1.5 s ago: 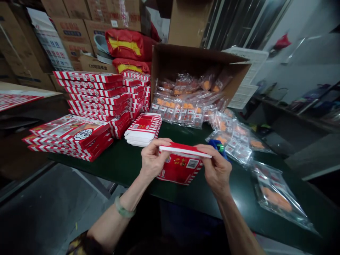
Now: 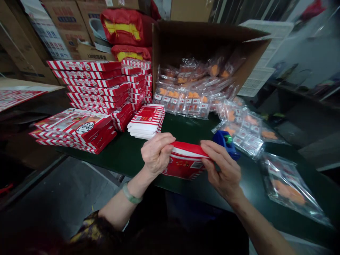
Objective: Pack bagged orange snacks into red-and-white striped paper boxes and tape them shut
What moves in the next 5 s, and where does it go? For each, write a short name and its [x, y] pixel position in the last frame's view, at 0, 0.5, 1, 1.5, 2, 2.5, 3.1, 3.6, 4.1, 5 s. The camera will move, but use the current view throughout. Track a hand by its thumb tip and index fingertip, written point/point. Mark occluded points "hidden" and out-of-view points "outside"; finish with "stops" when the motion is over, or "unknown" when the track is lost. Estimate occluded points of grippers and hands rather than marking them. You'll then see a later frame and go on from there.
filled red-and-white striped box: [185, 161] [182, 161] [184, 161] [185, 163] [184, 161] [195, 157] [200, 158] [195, 158] [203, 162] [212, 167]
left hand: [170, 146]/[176, 141] [180, 141]/[175, 146] [186, 157]/[176, 144] [183, 151]/[178, 144] [173, 150]/[170, 140] [181, 148]/[182, 145] [195, 147]/[192, 141] [192, 148]/[192, 142] [188, 146]/[196, 136] [192, 144]/[199, 135]
right hand: [204, 159]/[200, 147] [202, 156]/[203, 144] [201, 160]/[215, 140] [192, 147]/[195, 147] [187, 146]/[172, 143] [200, 144]/[185, 143] [193, 139]/[199, 144] [200, 142]/[205, 149] [191, 140]/[201, 142] [208, 145]/[207, 151]

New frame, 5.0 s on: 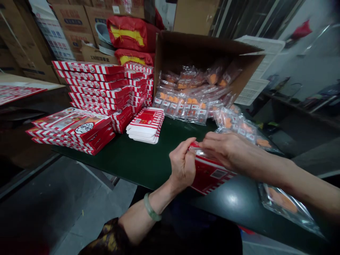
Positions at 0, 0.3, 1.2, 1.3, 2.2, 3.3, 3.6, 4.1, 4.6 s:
filled red-and-white striped box: [208, 172] [205, 170] [195, 165] [196, 165] [199, 158] [201, 158] [205, 166] [190, 166] [70, 119]
left hand: [191, 149]/[197, 140] [189, 150]/[195, 144] [191, 155]/[192, 152] [191, 154]/[192, 151] [194, 154]/[194, 151] [197, 162]/[198, 159] [203, 174]/[208, 172] [176, 174]/[174, 173] [94, 126]/[93, 128]
right hand: [206, 150]/[204, 156] [207, 155]/[199, 154] [218, 155]/[214, 152] [227, 151]/[223, 143] [242, 155]/[239, 155] [208, 154]/[206, 169] [208, 153]/[213, 174] [188, 176]/[191, 184] [169, 176]/[173, 182]

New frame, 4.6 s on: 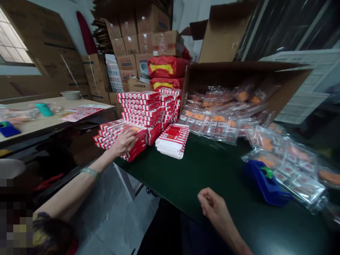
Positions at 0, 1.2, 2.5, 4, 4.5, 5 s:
stack of flat striped box blanks: [173, 140] [173, 142] [184, 163] [174, 142] [172, 146] hidden
empty red-and-white striped box: hidden hidden hidden hidden [171, 140] [181, 128]
left hand: [137, 138]/[135, 140] [186, 149]/[175, 143] [185, 180]/[181, 161] [173, 153]/[175, 154] [173, 154]/[175, 157] [171, 140]/[165, 130]
right hand: [197, 194]/[201, 202] [174, 138]/[175, 139] [204, 129]/[206, 132] [194, 117]/[196, 117] [187, 132]/[190, 131] [197, 115]/[203, 114]

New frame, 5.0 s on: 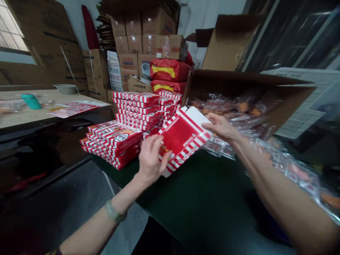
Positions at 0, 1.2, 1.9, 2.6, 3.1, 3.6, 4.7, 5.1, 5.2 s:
empty red-and-white striped box: [181, 139] [246, 178] [243, 205] [244, 188] [228, 209] [230, 207] [219, 199] [224, 237] [225, 227]
left hand: [168, 151]/[163, 140] [249, 211]/[238, 171] [243, 194]/[235, 188] [248, 202]/[233, 174] [233, 193]/[224, 184] [223, 216]/[218, 191] [198, 165]/[202, 169] [206, 181]/[204, 177] [207, 176]/[207, 177]
right hand: [200, 126]/[207, 124] [271, 172]/[267, 161] [235, 174]/[257, 177] [264, 178]/[288, 169] [241, 203]/[235, 199] [253, 204]/[279, 193] [237, 193]/[247, 187] [249, 200]/[258, 189] [252, 195]/[259, 184]

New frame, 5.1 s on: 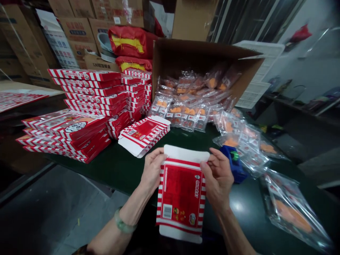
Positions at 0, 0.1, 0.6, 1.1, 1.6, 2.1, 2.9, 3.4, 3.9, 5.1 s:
empty red-and-white striped box: [183, 193] [184, 186] [185, 168] [189, 178] [193, 183] [193, 192] [187, 231] outside outside outside
left hand: [170, 153]/[169, 151] [169, 149]/[171, 150] [171, 137]/[176, 135] [171, 153]/[174, 148] [174, 156]/[178, 153] [182, 158]/[182, 154] [181, 170]/[179, 172] [174, 198]/[176, 196] [175, 224]/[177, 218] [182, 219]/[179, 206]
right hand: [203, 160]/[211, 150] [205, 156]/[211, 145] [208, 145]/[211, 145] [207, 158]/[210, 153] [209, 157]/[202, 158] [209, 168]/[206, 171] [190, 187]/[195, 179] [185, 210]/[186, 204] [187, 217]/[195, 223] [207, 217]/[209, 219]

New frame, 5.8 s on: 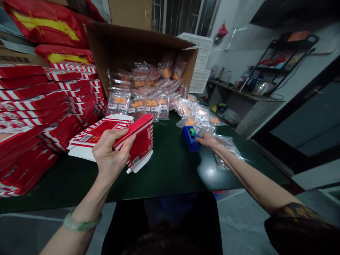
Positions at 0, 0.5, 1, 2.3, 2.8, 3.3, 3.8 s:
empty red-and-white striped box: [138, 143] [143, 141] [150, 148] [175, 154] [168, 153] [148, 156] [163, 160]
clear bag of orange snacks: [228, 152] [228, 152] [228, 152] [228, 152] [228, 152] [232, 151] [238, 157]
left hand: [133, 138]/[130, 132] [141, 136]/[140, 131] [143, 137]/[139, 131] [164, 162]/[167, 158] [139, 156]/[117, 139] [147, 151]/[140, 147] [152, 158]/[148, 152]
right hand: [197, 136]/[199, 137] [197, 134]/[199, 135] [195, 144]/[195, 144] [165, 152]/[165, 161] [179, 144]/[181, 139] [215, 152]/[227, 148] [246, 160]/[239, 157]

